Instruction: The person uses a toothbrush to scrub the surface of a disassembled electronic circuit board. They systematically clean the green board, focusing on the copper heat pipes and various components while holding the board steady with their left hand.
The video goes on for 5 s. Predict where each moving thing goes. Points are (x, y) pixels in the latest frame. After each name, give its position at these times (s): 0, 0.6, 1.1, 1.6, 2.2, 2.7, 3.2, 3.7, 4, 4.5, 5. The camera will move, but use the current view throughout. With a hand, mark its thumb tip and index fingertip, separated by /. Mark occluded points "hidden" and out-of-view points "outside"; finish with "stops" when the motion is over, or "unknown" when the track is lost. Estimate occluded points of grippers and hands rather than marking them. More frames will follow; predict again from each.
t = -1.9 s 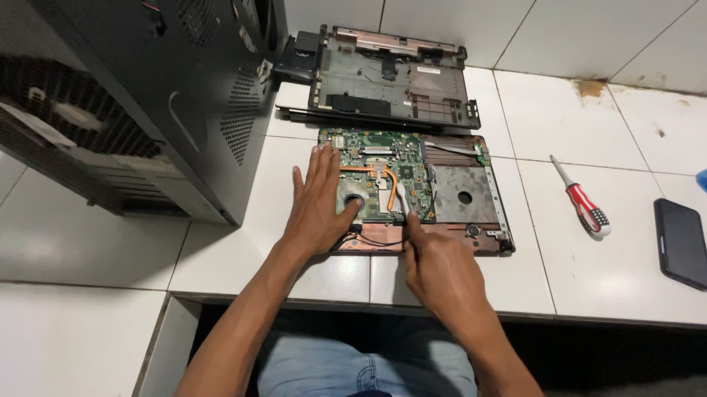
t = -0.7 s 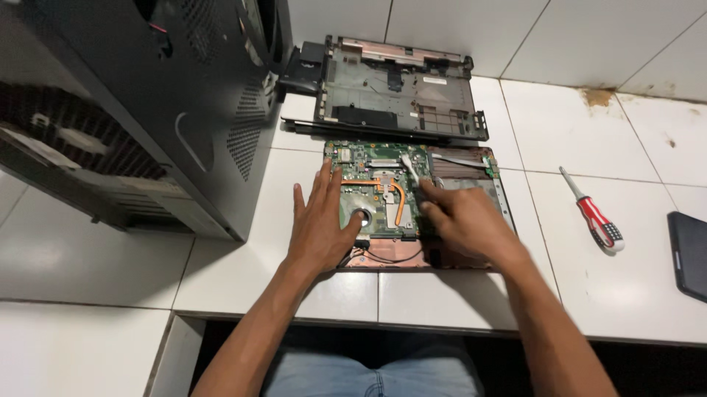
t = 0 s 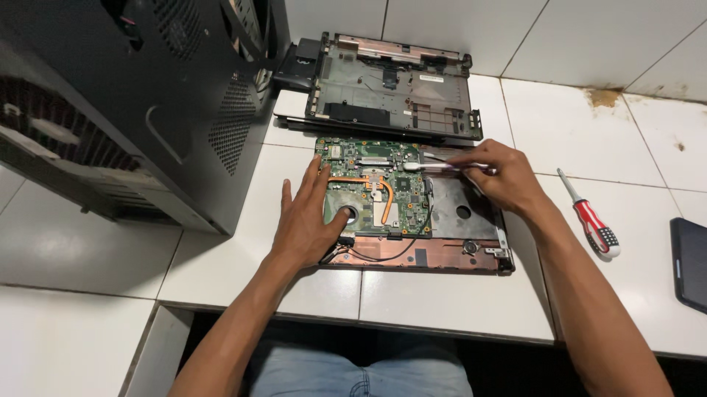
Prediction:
white toothbrush: (433, 167) (432, 171) (410, 190) (402, 174) (397, 217) (377, 231) (413, 200) (433, 159) (387, 164) (348, 175) (382, 228)
left hand: (347, 211)/(330, 166) (345, 211)/(332, 167) (366, 218)/(373, 179) (400, 232)/(380, 180) (367, 240)/(365, 187) (366, 244)/(355, 185) (350, 228)/(349, 187) (346, 222)/(333, 173) (344, 217)/(320, 167) (343, 218)/(324, 170) (341, 227)/(354, 200)
right hand: (466, 171)/(453, 157) (467, 180)/(448, 167) (452, 197)/(433, 187) (439, 188)/(422, 174) (402, 258)/(399, 237) (375, 270)/(376, 248) (436, 242)/(427, 222) (469, 180)/(449, 161) (405, 196)/(397, 186) (355, 211)/(351, 192) (399, 271)/(393, 241)

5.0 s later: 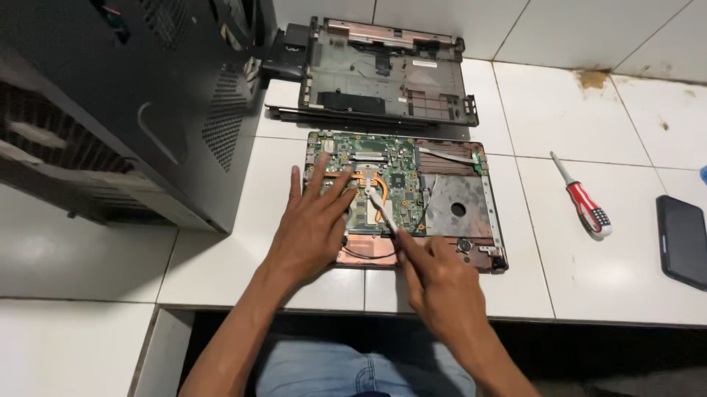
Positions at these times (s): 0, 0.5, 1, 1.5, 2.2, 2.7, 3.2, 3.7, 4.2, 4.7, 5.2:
white toothbrush: (387, 217) (414, 227) (406, 231) (401, 262) (398, 263) (400, 251) (411, 246) (413, 191) (408, 189) (411, 164) (413, 170)
left hand: (345, 218)/(357, 190) (377, 237)/(367, 189) stops
right hand: (406, 259)/(399, 231) (427, 274)/(422, 240) (416, 275)/(410, 245) (402, 310)/(408, 274) (397, 309)/(404, 279) (398, 296)/(404, 265) (422, 292)/(420, 262) (412, 228)/(417, 207) (412, 229)/(416, 211) (408, 202)/(414, 185) (413, 208)/(416, 190)

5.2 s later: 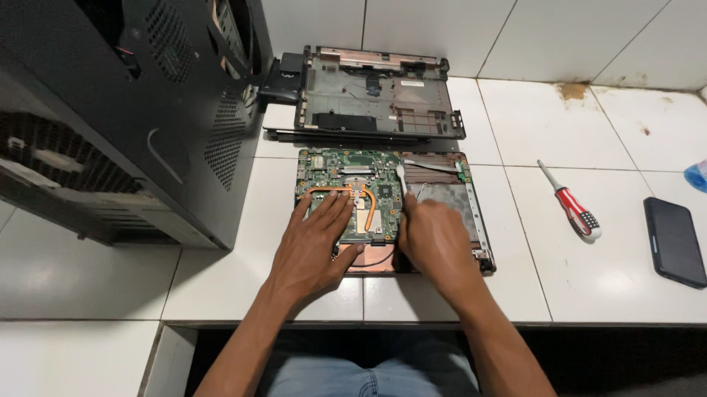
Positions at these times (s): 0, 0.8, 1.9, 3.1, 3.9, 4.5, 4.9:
white toothbrush: (403, 183) (372, 172) (363, 230) (329, 247) (321, 211) (320, 209) (312, 214)
left hand: (366, 246)/(354, 203) (363, 246)/(351, 201) (316, 230)/(289, 193) (289, 234)/(299, 196) (294, 235)/(283, 188) (297, 235)/(273, 186) (296, 235)/(272, 186)
right hand: (404, 219)/(407, 202) (373, 206)/(373, 189) (380, 268)/(371, 238) (357, 279)/(338, 258) (370, 213)/(337, 208) (366, 202)/(338, 199) (358, 208)/(327, 205)

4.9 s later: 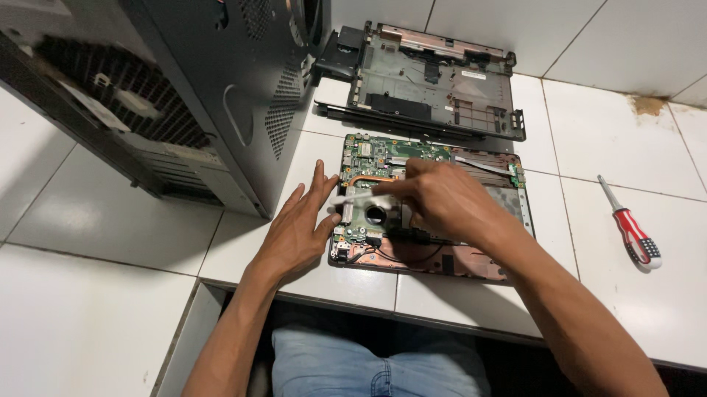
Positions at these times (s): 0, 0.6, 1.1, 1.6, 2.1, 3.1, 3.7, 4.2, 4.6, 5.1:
white toothbrush: (359, 196) (365, 176) (357, 155) (345, 174) (342, 169) (359, 157) (384, 167) (411, 210) (433, 226) (450, 204)
left hand: (340, 215)/(322, 163) (341, 216)/(351, 185) (354, 220)/(352, 185) (334, 224)/(345, 187) (336, 232)/(326, 192) (344, 224)/(352, 192) (361, 220)/(357, 186) (352, 219)/(355, 184) stops
right hand: (408, 198)/(375, 190) (415, 203)/(387, 184) (371, 200)/(367, 175) (332, 215)/(341, 211) (326, 199)/(332, 203) (357, 193)/(367, 174) (387, 215)/(387, 193) (412, 255)/(421, 220) (433, 274)/(441, 238) (451, 264)/(454, 224)

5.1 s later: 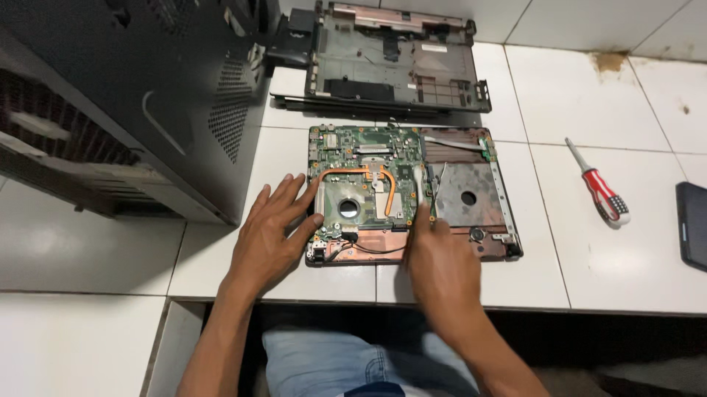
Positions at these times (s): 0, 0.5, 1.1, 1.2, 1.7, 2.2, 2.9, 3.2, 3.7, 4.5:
white toothbrush: (420, 191) (425, 227) (410, 258) (407, 247) (412, 252) (410, 230) (406, 177) (394, 167) (402, 167) (400, 194)
left hand: (319, 220)/(321, 180) (320, 222)/(320, 183) (319, 221)/(321, 182) (319, 220)/(321, 181) (319, 223)/(319, 186) (325, 223)/(319, 189) (326, 223)/(322, 188) (335, 185)/(328, 144) (327, 168)/(310, 140) (316, 250)/(309, 210)
right hand: (427, 251)/(427, 210) (418, 276)/(429, 241) (413, 312)/(417, 275) (405, 302)/(412, 262) (413, 308)/(416, 269) (412, 273)/(409, 250) (405, 215)/(407, 204) (400, 202)/(398, 187) (409, 210)/(408, 186) (406, 235)/(401, 210)

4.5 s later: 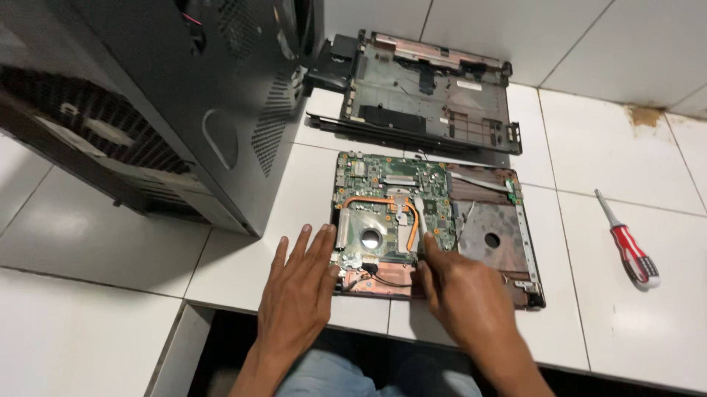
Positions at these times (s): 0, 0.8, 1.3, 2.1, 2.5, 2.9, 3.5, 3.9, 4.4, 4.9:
white toothbrush: (423, 223) (430, 232) (436, 277) (430, 280) (436, 283) (440, 274) (446, 213) (453, 204) (455, 188) (454, 230)
left hand: (335, 269)/(333, 228) (370, 299)/(348, 205) (376, 294)/(350, 207) stops
right hand: (425, 264)/(422, 238) (427, 282)/(432, 245) (432, 334)/(443, 294) (427, 337)/(436, 300) (432, 335)/(442, 301) (441, 328)/(445, 286) (443, 254)/(447, 232) (455, 240)/(457, 221) (463, 229)/(458, 204) (449, 278)/(458, 246)

